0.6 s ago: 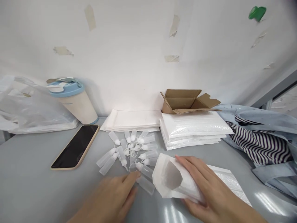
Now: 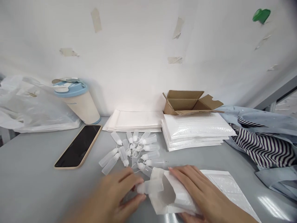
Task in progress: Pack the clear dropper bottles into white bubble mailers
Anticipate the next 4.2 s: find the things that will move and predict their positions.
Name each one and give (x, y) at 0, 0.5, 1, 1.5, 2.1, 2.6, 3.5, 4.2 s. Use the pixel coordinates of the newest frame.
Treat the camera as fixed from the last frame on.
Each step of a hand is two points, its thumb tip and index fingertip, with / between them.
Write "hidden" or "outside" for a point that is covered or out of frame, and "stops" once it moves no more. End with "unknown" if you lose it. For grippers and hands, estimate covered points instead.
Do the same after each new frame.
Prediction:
white bubble mailer: (200, 193) (200, 200) (203, 198) (204, 188) (200, 203) (197, 201) (202, 195) (204, 196)
left hand: (140, 193)/(141, 191) (143, 188)/(150, 186) (134, 166)/(137, 165) (125, 175)/(119, 183) (151, 207)/outside unknown
right hand: (181, 208)/(169, 172) outside/(167, 184) (184, 208)/(173, 177) (189, 192)/(178, 166) outside/(169, 187) outside/(169, 187) (186, 198)/(173, 176) (188, 199)/(177, 180)

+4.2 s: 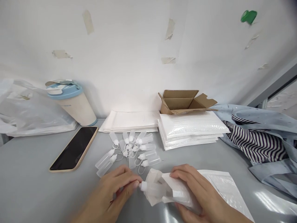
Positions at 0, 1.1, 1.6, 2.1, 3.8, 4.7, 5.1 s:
white bubble mailer: (197, 192) hidden (194, 197) (189, 195) (216, 196) (217, 168) (224, 175)

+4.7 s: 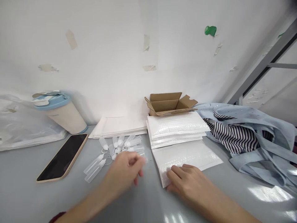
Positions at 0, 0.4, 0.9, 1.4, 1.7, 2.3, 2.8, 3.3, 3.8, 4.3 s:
white bubble mailer: (187, 160) (185, 163) (183, 164) (183, 164) (183, 164) (183, 164) (188, 166) (188, 157) (173, 153) (173, 153)
white bubble mailer: (120, 126) (120, 126) (122, 124) (121, 122) (115, 118) (127, 180) (111, 175) (120, 179) (127, 180) (151, 180)
left hand: (146, 157)/(141, 170) (123, 129)/(120, 129) (125, 129)/(124, 127) (125, 129)/(125, 124) (111, 122)/(118, 119) (119, 197)/(136, 175) (97, 180)/(112, 164) (104, 185)/(117, 170) (105, 189)/(122, 171) (123, 202)/(143, 180)
right hand: (167, 179)/(172, 185) (162, 190)/(169, 191) (163, 187)/(170, 192) (163, 186)/(169, 191) (163, 184)/(168, 188) (167, 218)/(159, 157) (198, 184)/(192, 182) (186, 168)/(177, 171) (178, 173)/(172, 177) (183, 148)/(174, 148)

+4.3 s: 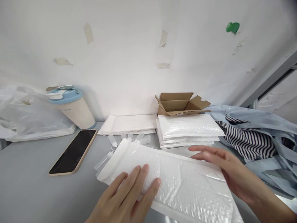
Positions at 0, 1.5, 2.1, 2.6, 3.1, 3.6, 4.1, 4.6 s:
white bubble mailer: (169, 183) (183, 187) (189, 182) (189, 187) stops
clear dropper bottle: (102, 168) (102, 168) (110, 167) (143, 185) hidden hidden hidden hidden
clear dropper bottle: (103, 161) (103, 161) (103, 161) (103, 161) (103, 161) (105, 159) (137, 180) (139, 187)
left hand: (139, 203)/(157, 181) (156, 198)/(144, 213) (112, 164)/(107, 172) (141, 187)/(144, 183) (143, 195)/(153, 201) (108, 159)/(107, 156) (134, 181)/(135, 173) (139, 189)/(139, 187)
right hand: (200, 151)/(188, 150) (182, 193)/(167, 173) (182, 189)/(167, 166) (179, 195)/(165, 167) (179, 199)/(165, 173) (181, 196)/(167, 174) stops

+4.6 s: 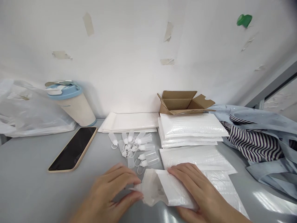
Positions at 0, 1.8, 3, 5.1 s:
white bubble mailer: (194, 191) (195, 193) (196, 194) (192, 199)
clear dropper bottle: (113, 139) hidden (156, 195) hidden
right hand: (182, 197)/(168, 173) (184, 197)/(170, 175) (177, 201)/(169, 187) (171, 215)/(163, 194)

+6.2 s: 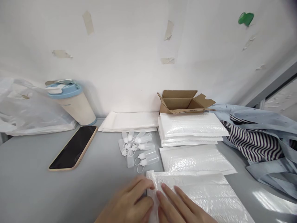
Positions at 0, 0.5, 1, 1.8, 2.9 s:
white bubble mailer: (195, 197) (202, 199) (205, 171) (205, 159) (207, 157)
left hand: (146, 198)/(151, 211) (152, 204)/(160, 197) (165, 167)/(158, 184) (155, 147)/(153, 156) (135, 127)/(135, 123)

